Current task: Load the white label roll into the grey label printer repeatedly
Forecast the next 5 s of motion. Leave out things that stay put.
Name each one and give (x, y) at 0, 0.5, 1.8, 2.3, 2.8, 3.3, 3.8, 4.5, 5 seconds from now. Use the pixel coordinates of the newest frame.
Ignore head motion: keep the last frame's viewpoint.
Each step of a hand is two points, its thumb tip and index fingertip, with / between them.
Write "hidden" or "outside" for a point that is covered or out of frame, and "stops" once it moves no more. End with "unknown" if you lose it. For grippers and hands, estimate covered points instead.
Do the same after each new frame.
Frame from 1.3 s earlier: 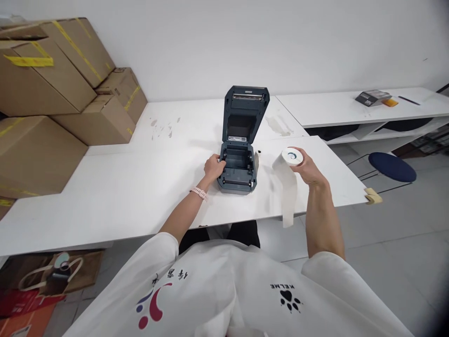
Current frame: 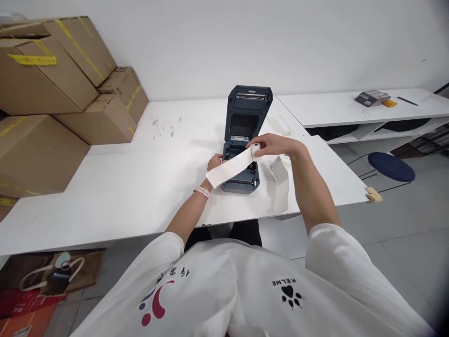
grey label printer: (242, 152) (241, 150) (241, 151) (241, 152) (241, 151) (243, 163) (241, 163) (236, 164) (237, 162)
white label roll: (253, 152) (237, 163) (238, 167) (239, 170) (240, 169) hidden hidden hidden hidden
left hand: (228, 162)/(224, 158) (226, 162)/(224, 158) (232, 159)/(225, 159) (233, 162)/(226, 158) (235, 175)/(226, 162) unknown
right hand: (255, 156)/(248, 150) (238, 160)/(232, 152) (242, 184)/(233, 180) (251, 195)/(243, 173) (277, 83)/(259, 90) (250, 168)/(255, 156) (249, 171)/(257, 158) (246, 171)/(251, 160) (245, 169)/(252, 156)

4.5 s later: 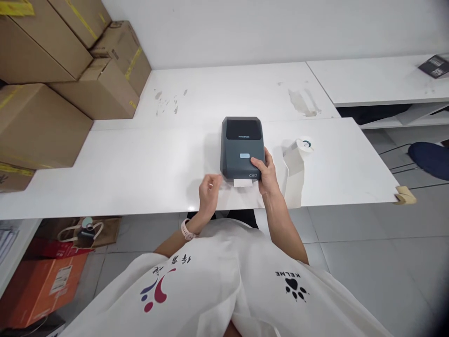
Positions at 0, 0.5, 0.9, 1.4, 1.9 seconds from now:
grey label printer: (243, 148) (243, 146) (243, 147) (243, 137) (243, 132)
left hand: (223, 173)/(224, 176) (245, 182)/(242, 192) (214, 170)/(217, 181) (224, 148)/(221, 140) (230, 149)/(224, 127)
right hand: (253, 157)/(260, 144) (251, 155)/(262, 140) (249, 152)/(265, 133) (285, 109)/(276, 95) (240, 145)/(236, 143)

